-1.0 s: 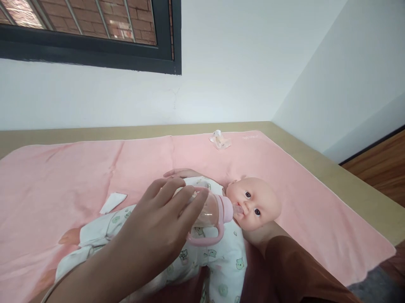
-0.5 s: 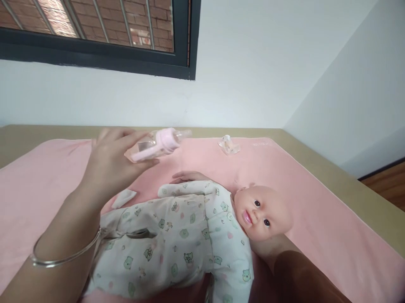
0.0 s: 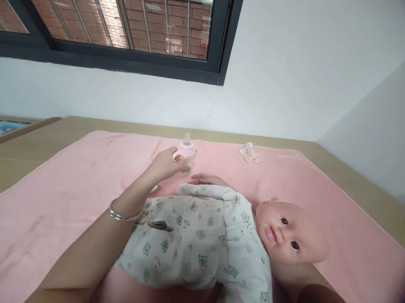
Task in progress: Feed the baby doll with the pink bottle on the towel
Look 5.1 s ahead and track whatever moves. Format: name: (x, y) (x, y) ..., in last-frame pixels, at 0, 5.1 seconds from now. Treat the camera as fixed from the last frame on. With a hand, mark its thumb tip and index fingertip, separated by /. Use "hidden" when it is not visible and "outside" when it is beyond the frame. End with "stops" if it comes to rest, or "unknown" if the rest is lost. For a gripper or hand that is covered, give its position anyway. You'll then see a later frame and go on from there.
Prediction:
pink baby bottle: (186, 156) (179, 168)
left hand: (188, 162)/(182, 158) (166, 168)/(164, 164)

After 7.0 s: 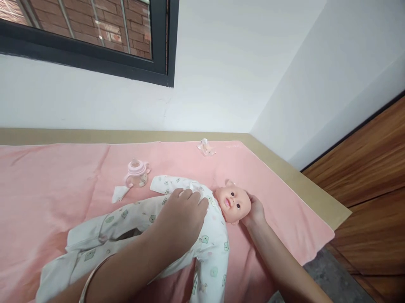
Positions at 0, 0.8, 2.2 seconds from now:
pink baby bottle: (138, 173) (138, 173) (203, 149)
baby doll in printed white onesie: (187, 226) (165, 227) (165, 227)
left hand: (196, 210)/(197, 216) (186, 240)/(187, 235) (165, 228)/(173, 214)
right hand: (246, 191)/(239, 189) (215, 163)/(215, 153) (214, 152)/(214, 149)

